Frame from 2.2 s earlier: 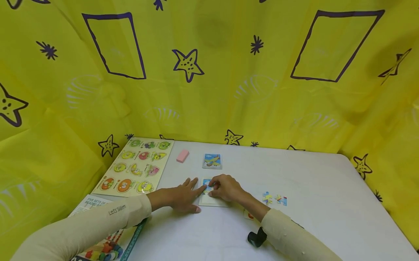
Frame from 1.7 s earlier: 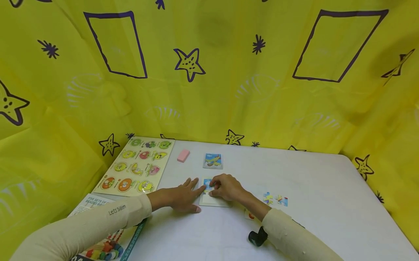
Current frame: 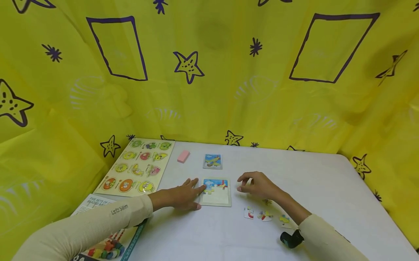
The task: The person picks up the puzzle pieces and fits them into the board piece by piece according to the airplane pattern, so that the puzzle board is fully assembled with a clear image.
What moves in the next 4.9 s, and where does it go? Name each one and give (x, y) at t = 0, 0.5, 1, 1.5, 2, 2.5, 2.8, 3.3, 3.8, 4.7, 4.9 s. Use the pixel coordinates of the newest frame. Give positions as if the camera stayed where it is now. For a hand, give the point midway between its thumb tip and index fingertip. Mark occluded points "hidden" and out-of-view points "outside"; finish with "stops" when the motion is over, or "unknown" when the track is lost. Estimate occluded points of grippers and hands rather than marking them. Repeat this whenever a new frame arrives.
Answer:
puzzle piece with yellow airplane body: (267, 197) (267, 197) (268, 196) (267, 195) (264, 194) (261, 194) (259, 193) (256, 192) (247, 191) (232, 192) (227, 192)
right hand: (241, 187) (265, 193) (269, 198) (269, 198) (266, 196) (264, 194) (264, 196) (260, 192) (251, 192) (236, 193) (233, 192)

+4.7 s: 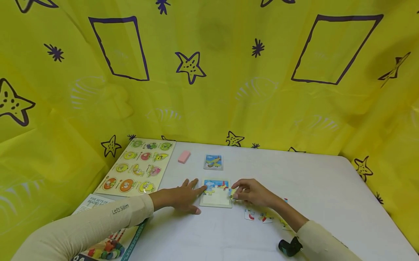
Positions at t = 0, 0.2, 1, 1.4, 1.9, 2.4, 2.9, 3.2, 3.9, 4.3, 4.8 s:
puzzle piece with yellow airplane body: (232, 194) (228, 193) (223, 192) (220, 191) (217, 191) stops
right hand: (237, 194) (234, 193) (227, 192) (224, 191) (221, 191) stops

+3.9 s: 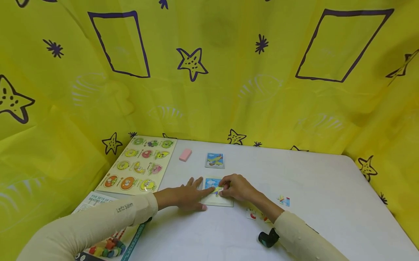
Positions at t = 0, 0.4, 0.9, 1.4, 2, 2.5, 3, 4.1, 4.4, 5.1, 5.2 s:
blue puzzle piece with red tip: (284, 201) (284, 201) (284, 201) (284, 201) (284, 201) (284, 201) (284, 200) (285, 200) (281, 198) (262, 196) (260, 197)
right hand: (222, 192) (222, 192) (222, 192) (223, 192) (238, 186) (266, 185) (289, 200) (289, 202) (285, 197) (267, 199) (264, 200)

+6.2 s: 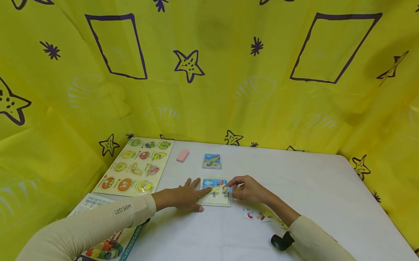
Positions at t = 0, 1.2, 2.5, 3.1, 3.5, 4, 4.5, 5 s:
left hand: (211, 200) (211, 200) (220, 201) (220, 201) unknown
right hand: (232, 193) (227, 193) (228, 192) (228, 193) (228, 193) (230, 192) (247, 203) (251, 212)

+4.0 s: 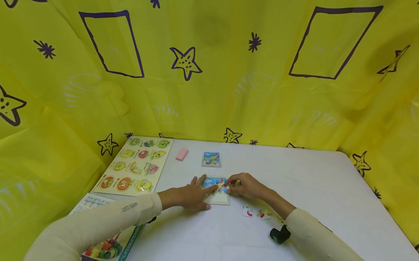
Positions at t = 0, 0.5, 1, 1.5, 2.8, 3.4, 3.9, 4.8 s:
white puzzle piece with red curve: (247, 211) (247, 211) (247, 210) (248, 209) (237, 206) (227, 205) (218, 204) (207, 196)
left hand: (217, 198) (208, 195) (207, 195) unknown
right hand: (230, 190) (246, 201) (250, 210) (250, 211) (240, 206) (229, 205) (221, 204) (211, 197)

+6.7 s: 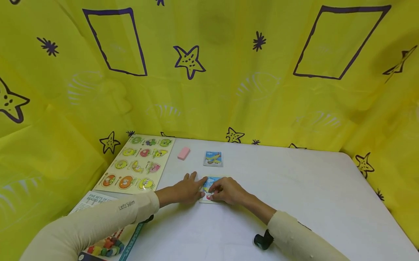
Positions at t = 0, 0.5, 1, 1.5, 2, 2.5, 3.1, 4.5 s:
left hand: (209, 187) (207, 194) (207, 202) (207, 202) (207, 203) (207, 202) (207, 201) (209, 193)
right hand: (212, 197) (213, 198) (213, 197) (213, 197) (216, 196) (213, 197) (222, 192) (270, 218)

